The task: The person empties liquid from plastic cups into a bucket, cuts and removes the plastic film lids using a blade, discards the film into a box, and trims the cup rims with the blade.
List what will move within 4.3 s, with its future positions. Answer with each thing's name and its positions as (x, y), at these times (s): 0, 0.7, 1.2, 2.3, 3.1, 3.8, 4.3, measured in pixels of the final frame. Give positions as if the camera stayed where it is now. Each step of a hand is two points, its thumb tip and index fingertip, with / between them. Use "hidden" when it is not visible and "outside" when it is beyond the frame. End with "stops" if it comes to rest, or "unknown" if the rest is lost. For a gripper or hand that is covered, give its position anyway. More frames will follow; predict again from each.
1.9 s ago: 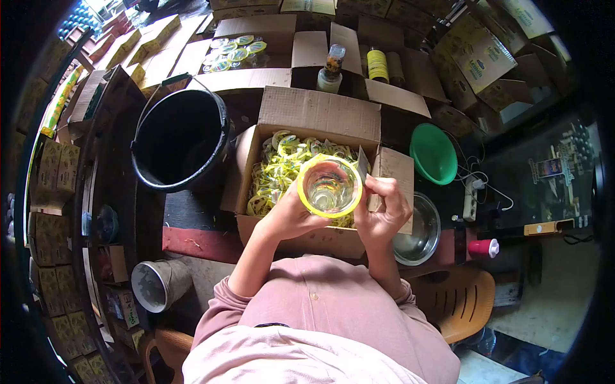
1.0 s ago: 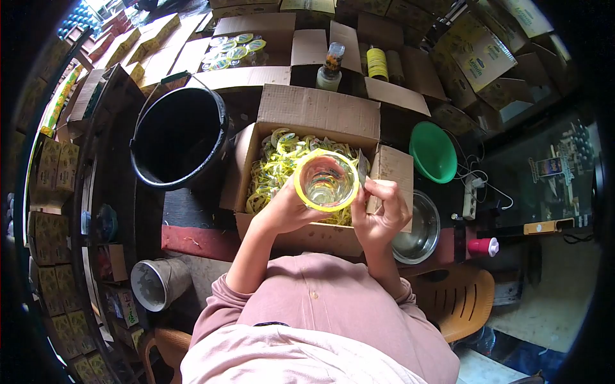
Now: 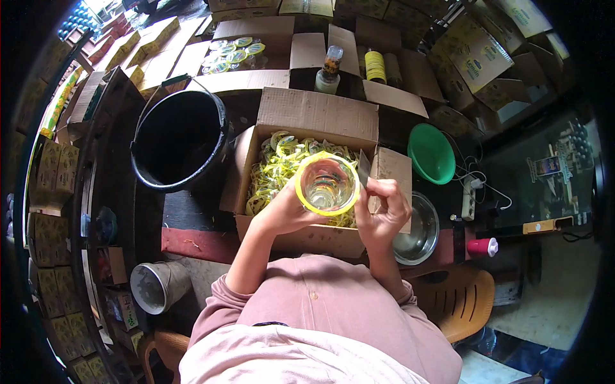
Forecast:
left hand: (340, 216)/(336, 163) (337, 206)/(323, 156) (343, 204)/(325, 157) (347, 219)/(333, 166) (342, 220)/(338, 174) (341, 211)/(322, 164) (340, 210)/(325, 165)

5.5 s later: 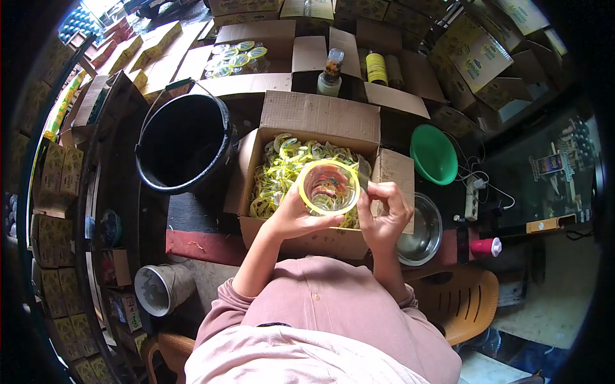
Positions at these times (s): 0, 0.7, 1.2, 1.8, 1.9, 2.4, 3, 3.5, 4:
clear printed plastic cup with yellow rim: (330, 188) (328, 187) (332, 197) (336, 203) (338, 200) (326, 178) (328, 178) (331, 186) (328, 187)
left hand: (340, 218)/(335, 167) (340, 214)/(330, 167) (339, 223)/(338, 175) (339, 232)/(330, 176) (339, 228)/(331, 171) (340, 206)/(327, 155) (345, 204)/(328, 157) (344, 213)/(335, 167) (343, 217)/(332, 167)

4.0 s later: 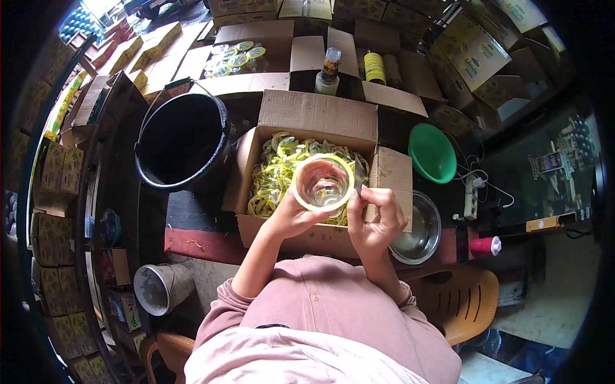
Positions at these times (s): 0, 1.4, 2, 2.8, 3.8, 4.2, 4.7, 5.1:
clear printed plastic cup with yellow rim: (323, 182) (324, 189) (324, 187) (324, 178) (326, 186) (323, 185) (326, 192) (327, 196)
left hand: (338, 212)/(327, 162) (334, 219)/(330, 169) (339, 220)/(329, 162) (341, 208)/(325, 155) (332, 218)/(333, 169) (338, 213)/(332, 168) (335, 223)/(336, 173) (334, 228)/(338, 178)

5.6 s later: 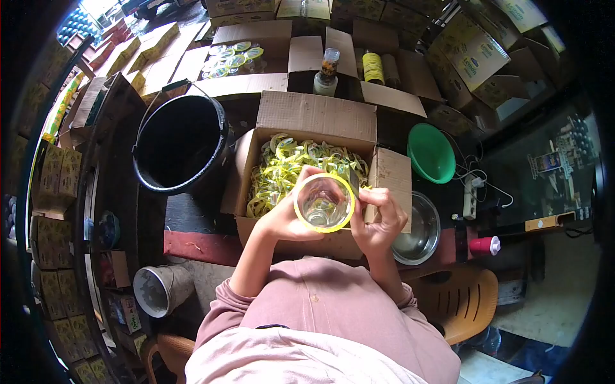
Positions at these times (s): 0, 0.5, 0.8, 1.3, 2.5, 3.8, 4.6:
clear printed plastic cup with yellow rim: (324, 203) (327, 189) (328, 196) (325, 199) (284, 167) (206, 142) (182, 161)
small metal blade: (355, 181) (359, 183) (361, 183) (359, 186) (363, 188) (371, 211) (371, 211)
left hand: (329, 233)/(336, 183) (344, 218)/(329, 162) (339, 224)/(337, 176) (334, 228)/(336, 179) (300, 190)/(293, 150) (185, 162)/(217, 136) (116, 198)/(134, 187)
right hand: (353, 197)/(359, 194) (357, 198)/(362, 196) (358, 198)/(364, 196) (355, 202)/(363, 201) (366, 198)/(371, 182) (226, 161)/(234, 130) (188, 163)/(182, 143)

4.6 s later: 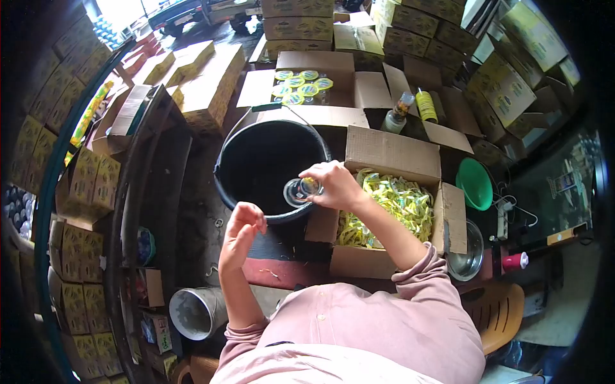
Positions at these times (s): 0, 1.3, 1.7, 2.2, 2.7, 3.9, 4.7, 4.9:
clear printed plastic cup with yellow rim: (304, 190) (406, 105) (405, 107) (437, 118) (403, 109) (451, 107) (454, 196) (454, 197)
stack of nested yellow-rimmed plastic cups: (397, 114) (392, 121) (391, 122) (401, 122) (391, 120) (417, 111) (409, 195) (408, 195)
left hand: (247, 226)/(259, 215) (237, 156)/(267, 155) (260, 163)/(276, 163) (263, 169)/(277, 165) (264, 170)/(275, 166) (275, 172)/(278, 165) (369, 203)/(365, 188) (367, 203)/(367, 189)
right hand: (309, 193)/(304, 172) (393, 109)/(401, 104) (391, 118)/(404, 109) (424, 115)/(429, 115) (389, 119)/(400, 111) (432, 102)/(421, 104) (440, 195)/(420, 185) (438, 196)/(417, 186)

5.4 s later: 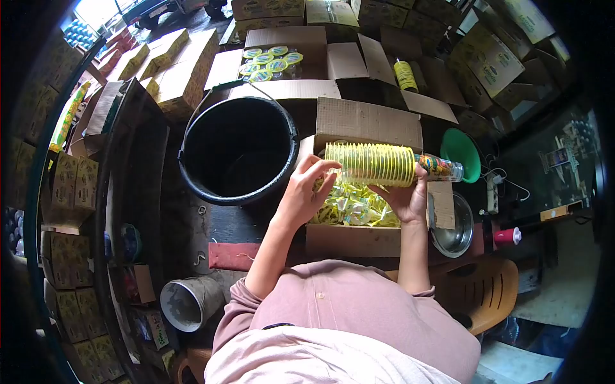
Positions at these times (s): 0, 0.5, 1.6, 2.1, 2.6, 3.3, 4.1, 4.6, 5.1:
clear printed plastic cup with yellow rim: (438, 168) (441, 175) (472, 196) (467, 184) (462, 179) (463, 180) (461, 184) stops
stack of nested yellow-rimmed plastic cups: (382, 165) (383, 168) (427, 188) (423, 176) (420, 171) (421, 172) (418, 175) stops
left hand: (335, 178)/(339, 168) (346, 178)/(339, 167) (402, 198)/(405, 190) (402, 186)/(400, 177) (399, 180)/(408, 176) (408, 183)/(408, 176) (415, 190)/(417, 185) (416, 188)/(419, 184) (417, 193)/(423, 189)
right hand: (418, 166)/(393, 154) (421, 171)/(397, 157) (456, 189)/(433, 176) (452, 178)/(429, 166) (445, 172)/(423, 163) (445, 174)/(424, 163) (443, 176)/(423, 166) stops

